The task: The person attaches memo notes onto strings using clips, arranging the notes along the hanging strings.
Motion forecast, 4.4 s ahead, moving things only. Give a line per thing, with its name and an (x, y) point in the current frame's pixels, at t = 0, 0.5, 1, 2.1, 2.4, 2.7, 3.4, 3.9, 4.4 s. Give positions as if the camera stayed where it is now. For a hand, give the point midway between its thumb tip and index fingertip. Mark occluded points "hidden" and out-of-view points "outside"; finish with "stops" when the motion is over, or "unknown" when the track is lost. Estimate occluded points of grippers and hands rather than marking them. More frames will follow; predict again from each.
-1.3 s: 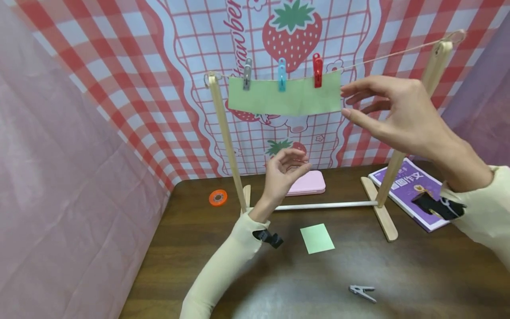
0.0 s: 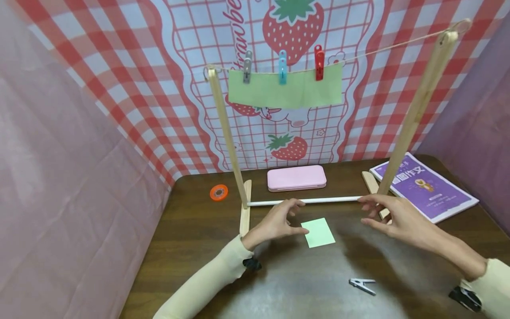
green square memo note: (318, 233) (318, 233) (318, 233) (319, 233) (319, 232) (319, 232) (319, 233) (323, 227) (325, 217)
gray plastic clothespin: (362, 284) (362, 284) (362, 284) (361, 281) (360, 277) (361, 274) (362, 265) (362, 255) (362, 238)
left hand: (306, 217) (309, 224) (311, 225) (311, 231) (310, 230) (311, 229) (309, 224) (310, 223) (311, 215)
right hand: (358, 212) (358, 249) (359, 280) (363, 285) (363, 281) (363, 276) (364, 264) (368, 256) (360, 238)

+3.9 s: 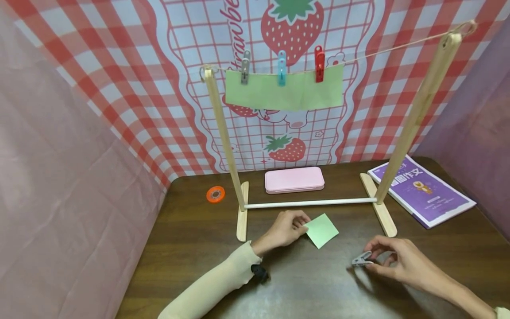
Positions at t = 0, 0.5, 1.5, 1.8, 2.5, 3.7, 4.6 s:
green square memo note: (321, 230) (323, 220) (327, 179) (326, 163) (330, 135) (352, 103) (362, 91)
gray plastic clothespin: (362, 260) (362, 243) (350, 184) (349, 166) (359, 114) (366, 43) (365, 52)
left hand: (309, 226) (309, 218) (312, 182) (311, 167) (315, 146) (333, 118) (341, 113)
right hand: (367, 260) (359, 243) (346, 186) (348, 167) (361, 112) (371, 29) (366, 33)

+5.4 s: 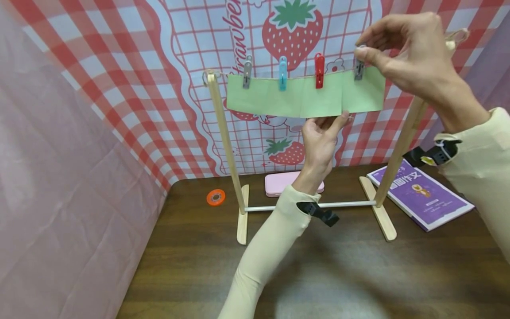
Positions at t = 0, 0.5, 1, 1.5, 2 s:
left hand: (344, 110) (343, 109) (342, 111) (340, 120) (330, 138)
right hand: (359, 49) (357, 52) (357, 49) (364, 46) (370, 80)

